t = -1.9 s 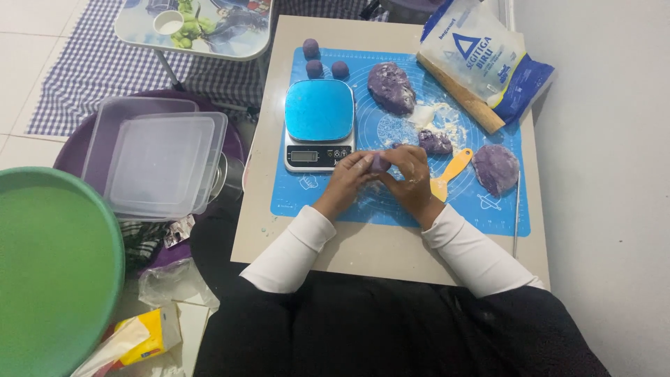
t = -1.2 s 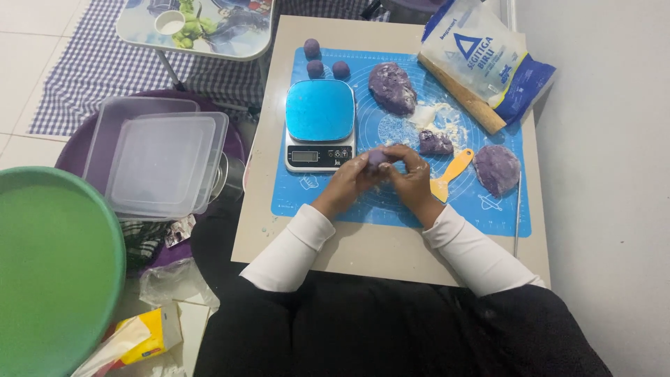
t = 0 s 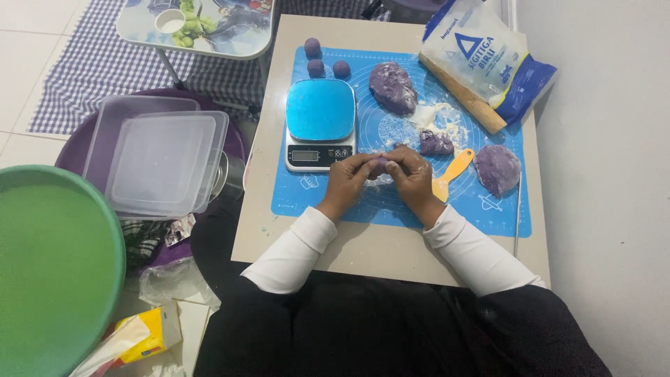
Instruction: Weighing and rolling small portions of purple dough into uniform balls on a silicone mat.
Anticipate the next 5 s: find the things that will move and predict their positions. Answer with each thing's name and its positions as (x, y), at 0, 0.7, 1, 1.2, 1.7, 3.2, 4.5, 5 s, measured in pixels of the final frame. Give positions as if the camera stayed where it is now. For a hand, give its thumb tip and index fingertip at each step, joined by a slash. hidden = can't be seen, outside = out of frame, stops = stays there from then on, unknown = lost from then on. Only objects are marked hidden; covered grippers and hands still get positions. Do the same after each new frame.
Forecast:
purple dough ball: (378, 165) (381, 170) (375, 167) (373, 165) (456, 119) (379, 165) stops
left hand: (374, 162)/(381, 157) (374, 163)/(385, 158) (364, 160)/(371, 140) (372, 167)/(381, 149) (364, 159)/(383, 140) (373, 160)/(380, 148) (376, 161)/(386, 149) (365, 156)/(375, 142)
right hand: (387, 161)/(385, 158) (371, 181)/(386, 166) (365, 175)/(370, 157) (369, 171)/(371, 150) (441, 126)/(454, 112) (387, 161)/(382, 156) (385, 163)/(388, 153) (369, 173)/(377, 154)

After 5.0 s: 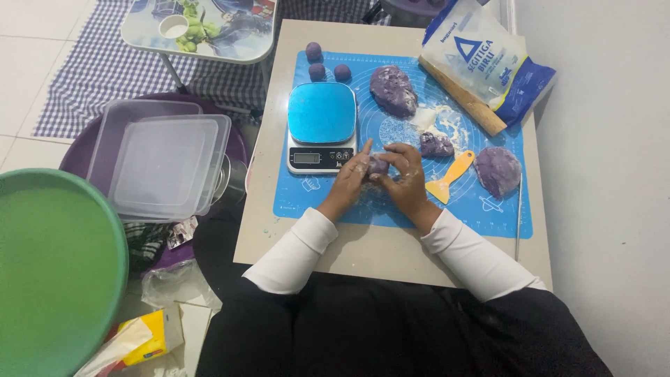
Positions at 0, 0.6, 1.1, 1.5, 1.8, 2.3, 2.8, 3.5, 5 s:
purple dough ball: (378, 164) (374, 168) (372, 169) (381, 175) (376, 169) (375, 180) (382, 177) (373, 171) (372, 166)
left hand: (365, 157)/(374, 143) (370, 161)/(382, 156) (371, 162)/(381, 158) (384, 173)/(391, 168) (368, 160)/(381, 162) (372, 175)/(390, 175) (379, 174)/(380, 185) (365, 159)/(377, 161) (365, 158)/(375, 148)
right hand: (368, 174)/(376, 155) (372, 167)/(374, 163) (369, 175)/(379, 169) (380, 164)/(378, 161) (375, 169)/(374, 154) (371, 180)/(375, 148) (399, 159)/(369, 155) (367, 178)/(377, 145) (369, 174)/(374, 152)

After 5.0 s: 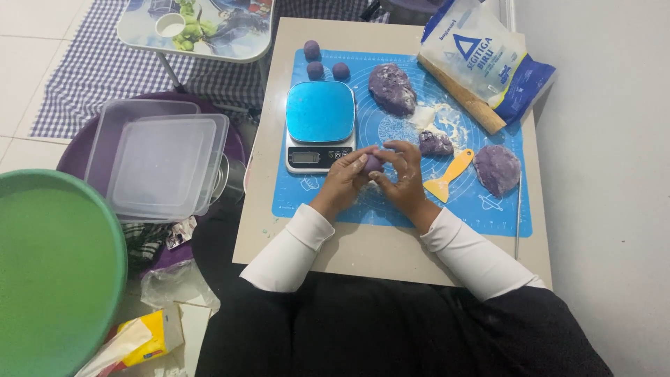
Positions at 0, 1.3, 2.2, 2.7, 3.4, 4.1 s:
purple dough ball: (372, 164) (369, 166) (360, 173) (358, 171) (343, 45) (338, 46)
left hand: (364, 157)/(375, 147) (362, 159)/(374, 138) (356, 155)/(361, 138) (333, 143)/(374, 149) (319, 143)/(325, 123) (345, 145)/(359, 139)
right hand: (368, 173)/(373, 150) (366, 175)/(367, 158) (358, 185)/(358, 165) (356, 181)/(358, 161) (345, 52)/(344, 37) (385, 58)/(381, 54)

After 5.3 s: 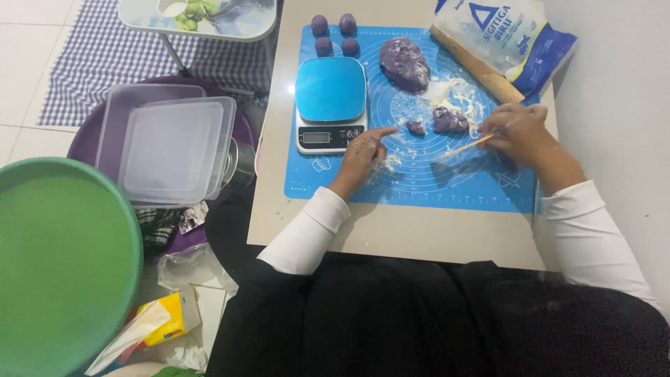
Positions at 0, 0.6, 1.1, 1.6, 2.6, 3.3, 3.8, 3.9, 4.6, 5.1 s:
yellow plastic dough scraper: (470, 145) (470, 116) (462, 121) (489, 109) (457, 96) (467, 128) (464, 130) (452, 133) (398, 152) (447, 123)
floury purple dough portion: (449, 120) (449, 120) (449, 120) (449, 120) (440, 125) (399, 152) (396, 150) (383, 139) (364, 126) (396, 153)
left hand: (378, 135)/(394, 133) (391, 145)/(393, 146) (385, 142)/(374, 166) (396, 150)/(382, 168) (384, 145)/(395, 154) (400, 165)/(402, 136) (397, 149)/(400, 141) (387, 143)/(386, 127) (366, 130)/(364, 118) (388, 150)/(392, 138)
right hand: (486, 147)/(484, 137) (480, 99)/(482, 93) (468, 102)/(469, 103) (499, 92)/(500, 89) (462, 79)/(481, 77) (475, 111)/(494, 102) (465, 121)/(485, 101) (455, 127)/(471, 113) (398, 146)/(411, 134) (454, 123)/(473, 118)

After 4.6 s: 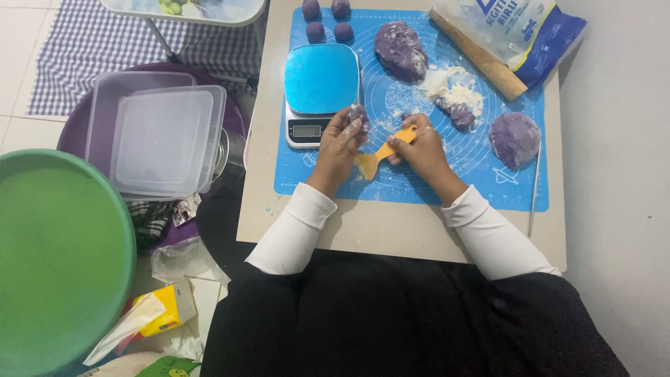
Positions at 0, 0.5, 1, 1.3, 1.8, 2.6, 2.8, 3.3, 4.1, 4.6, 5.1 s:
yellow plastic dough scraper: (386, 150) (435, 123) (448, 144) (455, 141) (455, 141) (455, 141) (455, 141) (451, 143) (442, 112) (408, 114) (436, 119)
floury purple dough portion: (357, 117) (391, 145) (394, 142) (396, 150) (394, 146) (410, 143) (411, 149) (411, 149) (403, 150) (399, 148) (405, 151)
left hand: (358, 122)/(357, 108) (383, 142)/(388, 130) (396, 156)/(392, 130) (392, 156)/(400, 145) (386, 146)/(385, 117) (360, 123)/(371, 135) (377, 131)/(376, 149) (398, 151)/(386, 151) (406, 159)/(408, 138) (400, 155)/(401, 134) (403, 163)/(404, 133)
right hand: (394, 137)/(408, 125) (451, 114)/(472, 109) (450, 120)/(460, 111) (390, 159)/(391, 136) (388, 161)/(388, 133) (400, 140)/(402, 125) (434, 121)/(435, 115) (466, 130)/(477, 118) (467, 109)/(465, 104) (427, 98)/(430, 104) (451, 101)/(455, 103)

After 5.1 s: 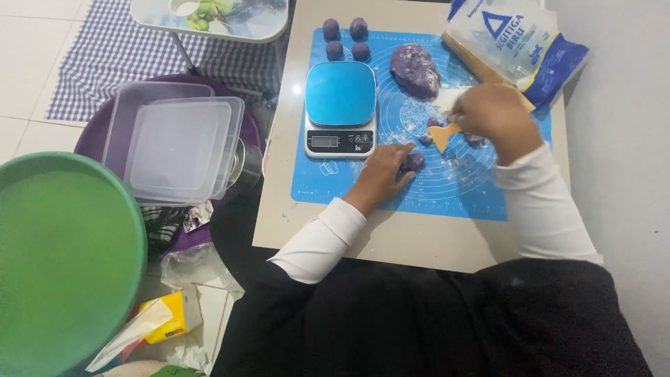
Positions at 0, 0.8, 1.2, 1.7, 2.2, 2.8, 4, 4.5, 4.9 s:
yellow plastic dough scraper: (450, 130) (479, 158) stops
floury purple dough portion: (414, 162) (403, 142) (407, 142) (402, 151) (412, 144) (427, 134) (420, 145) (404, 143) (402, 143)
left hand: (411, 174)/(412, 145) (399, 146)/(405, 128) (406, 142)/(407, 127) (395, 144)/(403, 133) (410, 151)/(414, 136) (404, 145)/(397, 118) (405, 142)/(410, 128) (400, 148)/(410, 130) (405, 147)/(405, 121)
right hand: (457, 117)/(460, 120) (421, 134)/(421, 134) (414, 141)/(413, 137) (408, 148)/(407, 130) (421, 145)/(414, 132) (433, 135)/(427, 135) (419, 141)/(411, 133) (406, 150)/(406, 131) (411, 145)/(402, 135)

